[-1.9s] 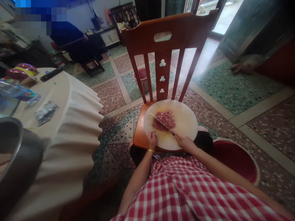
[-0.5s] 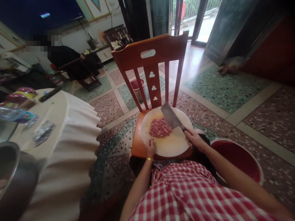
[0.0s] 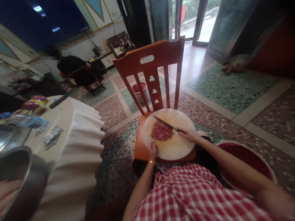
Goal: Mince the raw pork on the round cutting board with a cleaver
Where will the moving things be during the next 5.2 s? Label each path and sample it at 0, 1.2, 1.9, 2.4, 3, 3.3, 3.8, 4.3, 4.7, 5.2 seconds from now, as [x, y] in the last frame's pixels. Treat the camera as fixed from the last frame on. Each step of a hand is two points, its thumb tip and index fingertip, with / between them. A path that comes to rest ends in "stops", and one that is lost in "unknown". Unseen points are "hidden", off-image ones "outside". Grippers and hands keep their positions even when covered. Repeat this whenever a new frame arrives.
steel cleaver: [167, 125] [164, 127] [162, 133] [159, 126] [164, 132] [167, 124] [172, 128] [169, 122] [171, 120] [173, 124]
right hand: [179, 133]/[176, 128] [176, 140]/[172, 132] [174, 142]/[169, 135] [175, 142]/[171, 134] [176, 142]/[172, 135] [180, 141]/[177, 133] [184, 138]/[181, 133] [184, 138]/[180, 131] [185, 139]/[182, 131] [188, 141]/[185, 134]

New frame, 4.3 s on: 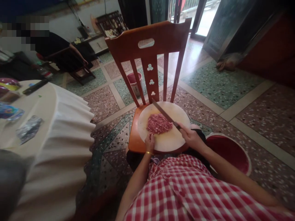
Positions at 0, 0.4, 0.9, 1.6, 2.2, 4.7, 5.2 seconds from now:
steel cleaver: [166, 115] [168, 114] [170, 117] [163, 115] [164, 125] hidden hidden
right hand: [180, 132]/[177, 124] [181, 132]/[179, 125] [184, 134]/[181, 127] [179, 135]/[176, 127] [176, 136]/[172, 131] unknown

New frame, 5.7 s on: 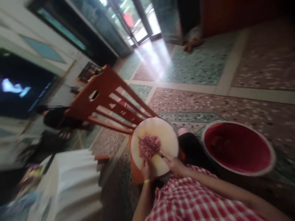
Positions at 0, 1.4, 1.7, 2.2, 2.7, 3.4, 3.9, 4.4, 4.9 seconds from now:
steel cleaver: [151, 147] [139, 157] [127, 152] [141, 158] [138, 155] [165, 145] [134, 148] [127, 150] [126, 149]
left hand: [148, 157]/[151, 157] [143, 168]/[147, 166] stops
right hand: [164, 159]/[160, 152] [151, 165]/[147, 157] [147, 167]/[143, 157] [153, 165]/[149, 158] [152, 165]/[148, 157] [178, 160]/[180, 150] [148, 160]/[147, 151] [144, 164]/[141, 153] [145, 166]/[142, 156]

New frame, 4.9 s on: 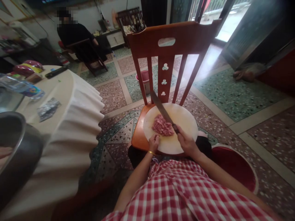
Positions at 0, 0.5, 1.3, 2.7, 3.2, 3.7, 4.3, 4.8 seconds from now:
steel cleaver: [164, 112] [165, 126] [167, 128] [173, 123] [164, 120] [169, 129] [181, 131] [181, 131]
pile of minced raw pork: [163, 126] [163, 126] [163, 126] [165, 128] [164, 128] [164, 128] [168, 129] [169, 129]
left hand: [158, 136]/[160, 137] [158, 136]/[160, 137] [158, 136]/[160, 137] [158, 137]/[161, 137] [159, 137]/[161, 138] [158, 135]/[160, 136] [167, 121]/[167, 121] [167, 123]/[168, 122]
right hand: [178, 135]/[176, 126] [177, 139]/[173, 132] [179, 140]/[175, 134] [194, 136]/[190, 129] [180, 137]/[178, 128] [185, 146]/[181, 137] [192, 149]/[191, 142] [192, 149]/[191, 142]

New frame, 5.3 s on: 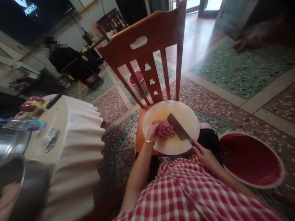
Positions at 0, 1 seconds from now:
left hand: [160, 123]/[160, 124] [247, 141]/[241, 139]
right hand: [194, 147]/[192, 139] [191, 145]/[191, 146]

